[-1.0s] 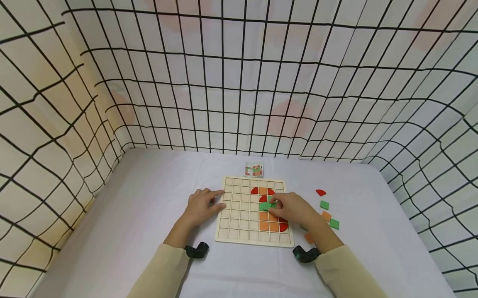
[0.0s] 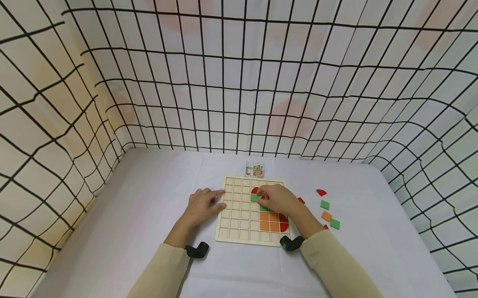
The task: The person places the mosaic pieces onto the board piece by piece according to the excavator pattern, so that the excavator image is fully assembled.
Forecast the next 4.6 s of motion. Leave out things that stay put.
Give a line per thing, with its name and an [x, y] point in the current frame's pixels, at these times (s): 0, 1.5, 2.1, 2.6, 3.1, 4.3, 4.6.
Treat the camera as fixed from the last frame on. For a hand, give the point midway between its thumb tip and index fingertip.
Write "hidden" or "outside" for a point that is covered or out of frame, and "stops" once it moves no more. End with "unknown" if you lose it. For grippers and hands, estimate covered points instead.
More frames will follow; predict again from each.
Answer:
green square tile: hidden [308, 225] [301, 222] [274, 216] [257, 210] [254, 207] [254, 207]
right hand: [260, 199] [311, 229] [306, 225] [279, 219] [263, 212] [282, 202] [298, 201]

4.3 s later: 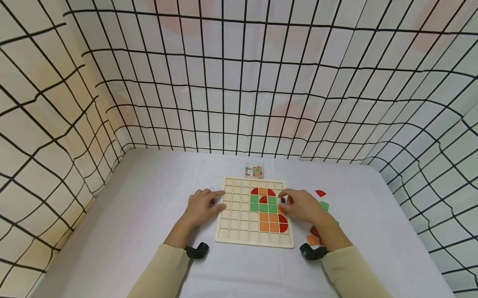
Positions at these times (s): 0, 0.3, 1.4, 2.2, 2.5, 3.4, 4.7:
red quarter-circle tile: [299, 201] [299, 201] [303, 204] [279, 208] [262, 213] [255, 216] [254, 216]
right hand: [281, 202] [298, 202] [304, 206] [279, 210] [263, 215] [257, 218] [325, 196]

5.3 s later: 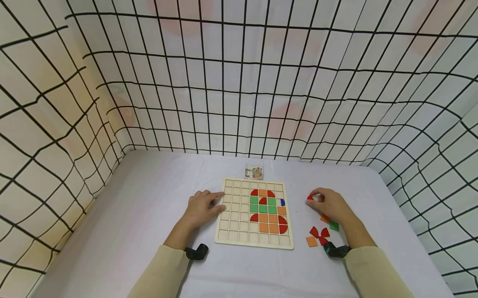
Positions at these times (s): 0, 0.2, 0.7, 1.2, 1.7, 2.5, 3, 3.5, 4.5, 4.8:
red quarter-circle tile: [311, 198] [307, 199] [305, 202] [286, 211] [260, 227] [255, 226] stops
orange square tile: [325, 219] [325, 219] [325, 219] [325, 219] [325, 219] [325, 219] [326, 218] [326, 217] [299, 215] [280, 211]
right hand: [311, 199] [308, 200] [308, 204] [289, 214] [265, 231] [263, 226] [307, 216] [327, 218] [301, 216] [281, 212]

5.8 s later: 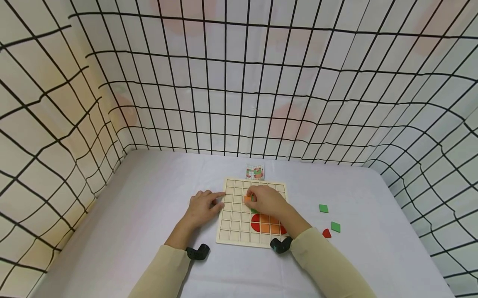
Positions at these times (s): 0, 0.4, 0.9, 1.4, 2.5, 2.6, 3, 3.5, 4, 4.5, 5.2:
green square tile: [323, 209] [323, 209] [323, 209] hidden [321, 208] [318, 207] [306, 206] [285, 204] [266, 203] [242, 206] [237, 199]
right hand: [249, 200] [249, 200] [260, 198] [306, 203] [326, 210] [323, 210] [309, 208] [289, 206] [270, 205] [246, 208] [242, 199]

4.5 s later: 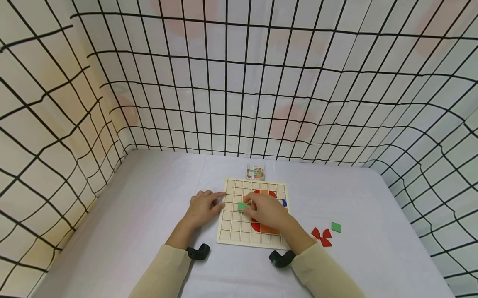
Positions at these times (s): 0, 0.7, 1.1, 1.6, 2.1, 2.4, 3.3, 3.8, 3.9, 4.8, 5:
red quarter-circle tile: [326, 233] [326, 233] [326, 233] [326, 233] [326, 233] [326, 234] [310, 221] [278, 211] [269, 209] [232, 201] [230, 198]
right hand: [246, 208] [243, 199] [245, 199] [272, 208] [319, 223] [329, 234] [312, 223] [281, 212] [272, 211] [236, 202] [234, 199]

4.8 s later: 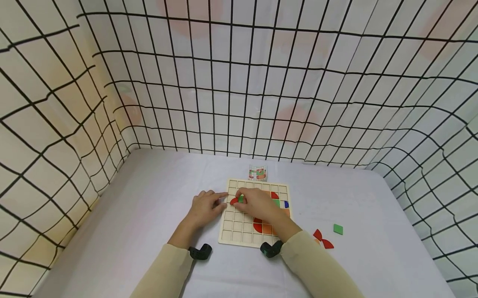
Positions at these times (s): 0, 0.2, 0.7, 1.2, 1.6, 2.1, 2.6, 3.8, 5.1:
green square tile: [338, 229] [338, 229] [338, 229] [338, 229] [338, 229] [338, 229] [338, 228] [313, 221] [251, 214]
right hand: [238, 202] [236, 199] [236, 199] [253, 199] [278, 206] [315, 217] [340, 229] [316, 224] [254, 216]

